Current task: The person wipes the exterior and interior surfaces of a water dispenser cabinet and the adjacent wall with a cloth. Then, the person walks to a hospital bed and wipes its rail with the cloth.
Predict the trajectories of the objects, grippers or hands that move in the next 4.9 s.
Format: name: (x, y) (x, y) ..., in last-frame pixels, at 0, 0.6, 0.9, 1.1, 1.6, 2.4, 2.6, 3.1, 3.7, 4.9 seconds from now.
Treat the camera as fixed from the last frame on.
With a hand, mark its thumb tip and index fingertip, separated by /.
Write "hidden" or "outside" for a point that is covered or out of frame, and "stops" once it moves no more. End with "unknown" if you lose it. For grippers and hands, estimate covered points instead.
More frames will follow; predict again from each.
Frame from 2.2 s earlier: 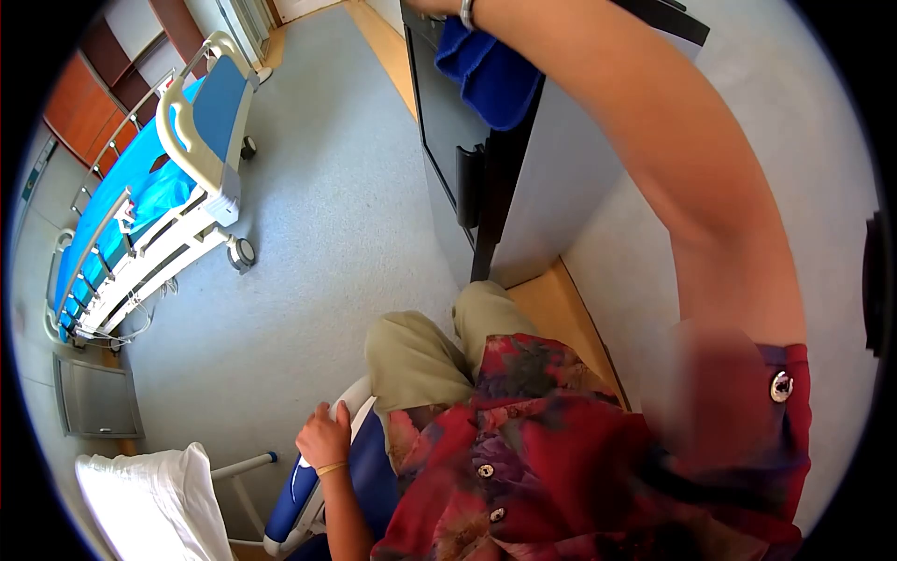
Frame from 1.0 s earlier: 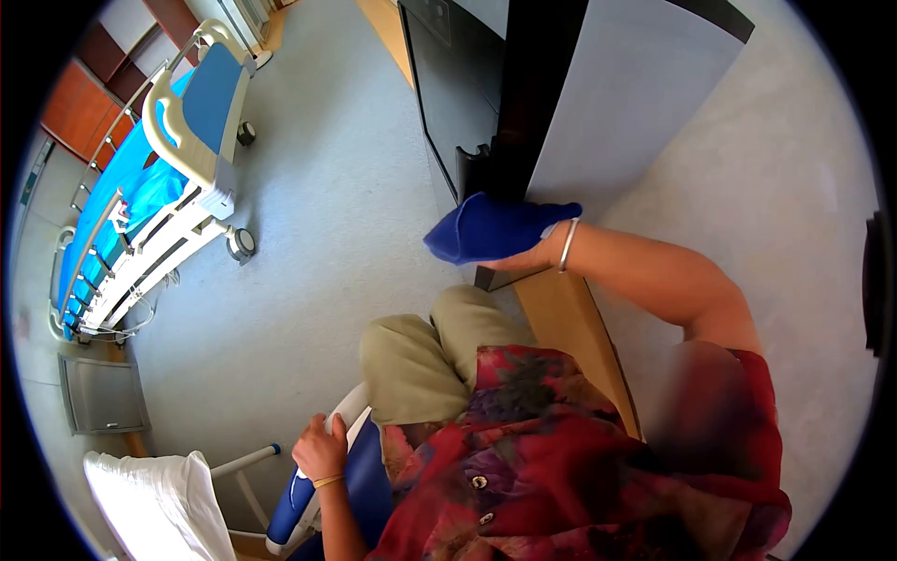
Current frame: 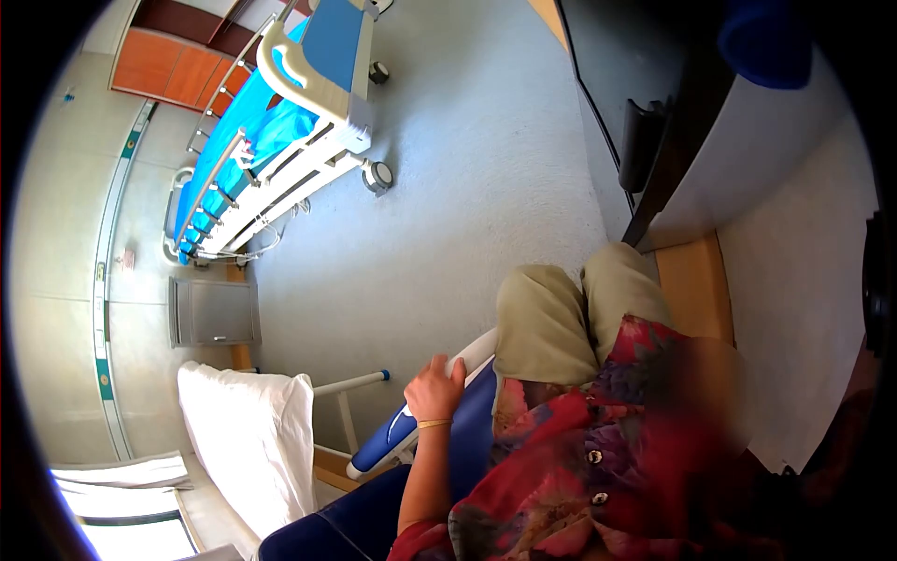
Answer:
blue cleaning cloth: (767, 42) (789, 68) hidden hidden hidden (778, 149) (780, 101) (689, 162) (808, 139) (761, 55)
right hand: (732, 88)/(720, 32) (763, 100)/(762, 53) unknown

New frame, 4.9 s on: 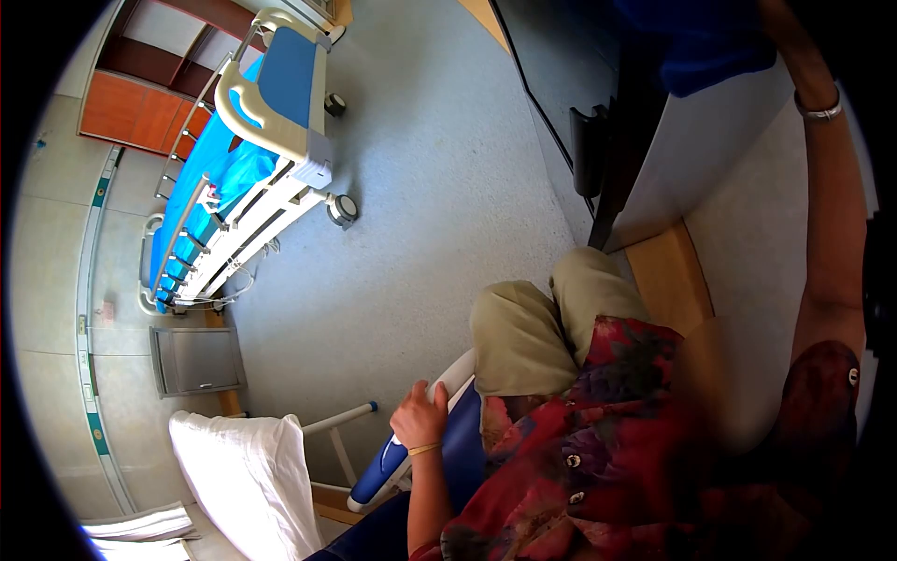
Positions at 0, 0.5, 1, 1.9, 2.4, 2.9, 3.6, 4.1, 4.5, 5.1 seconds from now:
blue cleaning cloth: (701, 42) hidden (731, 173) hidden (639, 117) (682, 161) (763, 75) (719, 186) (674, 201) (801, 98)

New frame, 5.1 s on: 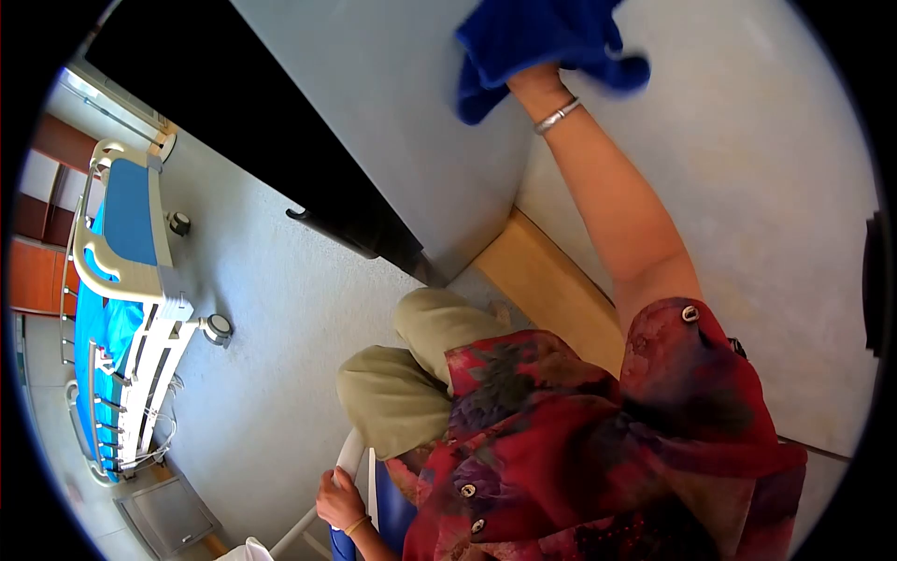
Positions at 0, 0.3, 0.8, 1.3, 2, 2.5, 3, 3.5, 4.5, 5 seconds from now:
blue cleaning cloth: (540, 39) (543, 108) (480, 222) (430, 247) (361, 115) (445, 247) (411, 287) (406, 337) (272, 414) (133, 162)
left hand: (337, 470)/(332, 474) (337, 470)/(332, 475) (338, 469)/(333, 475) (336, 469)/(332, 474) (337, 469)/(331, 475) (337, 470)/(329, 474) (343, 458)/(336, 457) (361, 365)/(364, 350) (227, 391)/(264, 353) (132, 100)/(115, 47)
right hand: outside/(497, 0) (534, 66)/(523, 83) (453, 190)/(455, 206) (392, 227)/(401, 240) (275, 185)/(280, 167) (414, 255)/(413, 249) (389, 288)/(382, 288) (365, 379)/(372, 356) outside unknown

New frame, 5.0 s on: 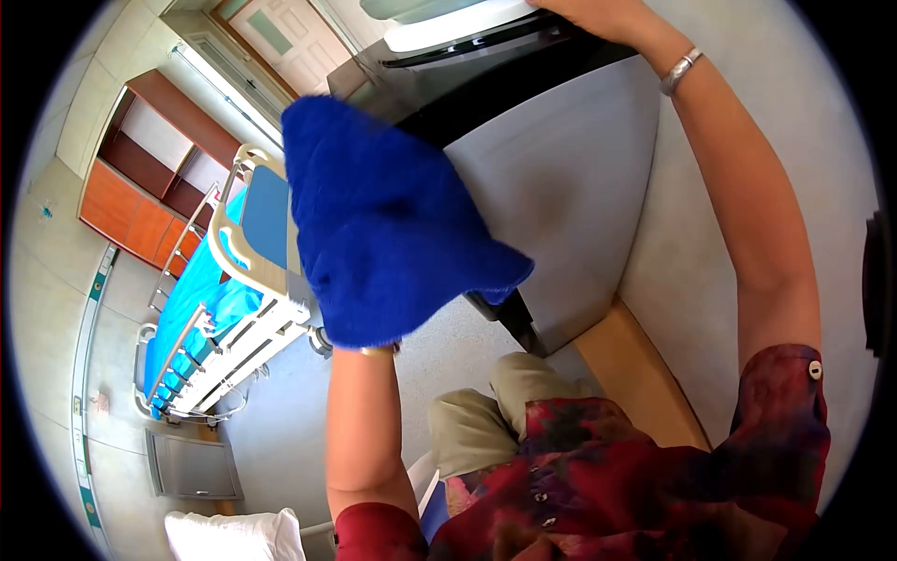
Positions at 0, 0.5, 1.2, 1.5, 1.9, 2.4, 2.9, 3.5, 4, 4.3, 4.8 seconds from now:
blue cleaning cloth: (385, 224) (424, 233) hidden hidden hidden (446, 267) (365, 170) (313, 118) (383, 239) (431, 294) (413, 252)
left hand: (389, 188)/(366, 141) (415, 175)/(375, 143) unknown

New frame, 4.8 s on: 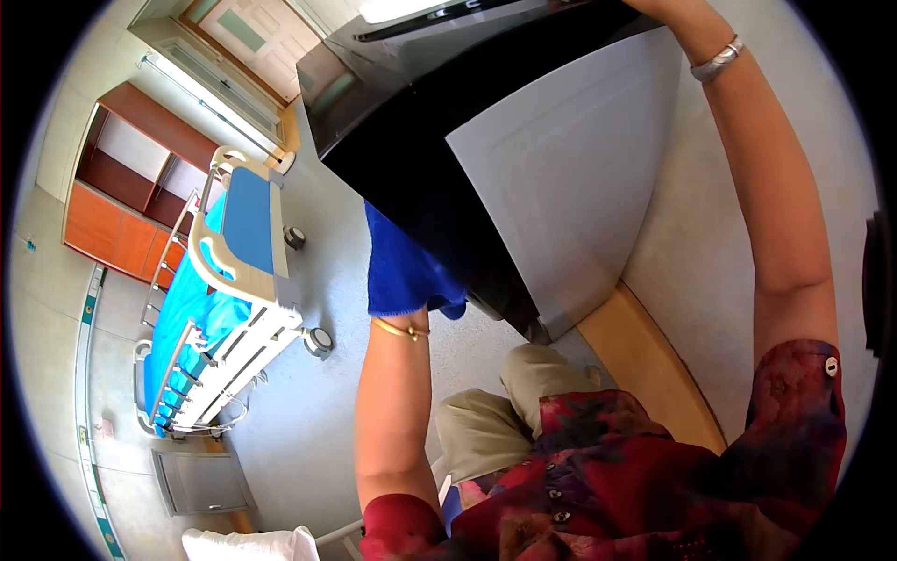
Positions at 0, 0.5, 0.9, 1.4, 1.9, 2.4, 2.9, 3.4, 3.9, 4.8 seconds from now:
blue cleaning cloth: (406, 269) (430, 260) (465, 293) (431, 316) (461, 320) (472, 329) (448, 316) (456, 333) (444, 333) (468, 336)
left hand: (489, 197)/(440, 118) (412, 198)/(446, 195) (450, 254)/(474, 256) (459, 302)/(460, 280) (484, 294)/(478, 280) (492, 303)/(485, 288) (464, 285)/(458, 271) (472, 299)/(454, 264) (478, 311)/(455, 263) (502, 311)/(489, 293)

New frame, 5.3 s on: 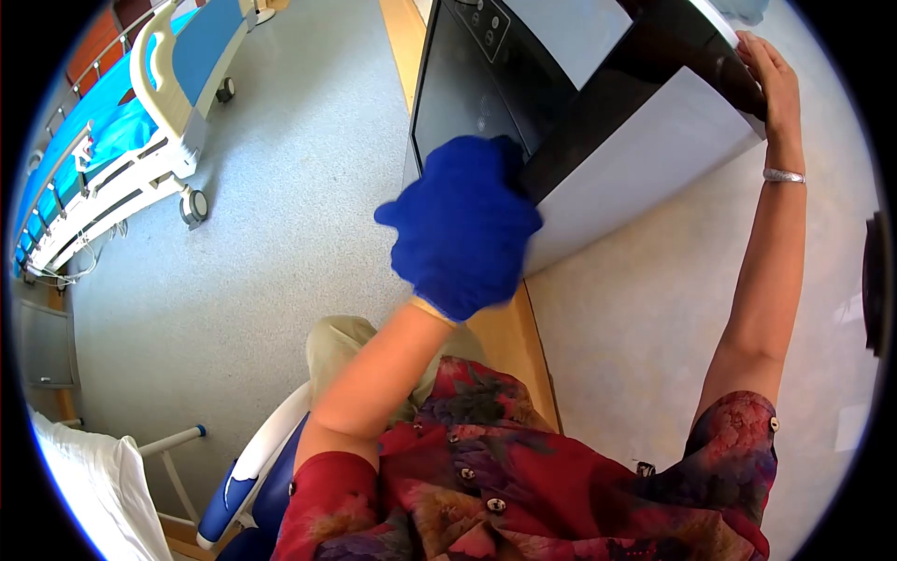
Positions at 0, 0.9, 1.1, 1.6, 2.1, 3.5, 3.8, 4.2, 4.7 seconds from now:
blue cleaning cloth: (462, 224) (451, 233) (438, 252) (448, 257) (427, 268) (421, 292) (431, 278) (450, 224) (441, 204)
left hand: (516, 196)/(496, 179) (499, 207)/(480, 161) (452, 224)/(431, 196) (494, 231)/(488, 232) (460, 231)/(454, 222) (449, 271)/(443, 279) (478, 248)/(459, 243) (501, 204)/(489, 192) (482, 180)/(479, 177)

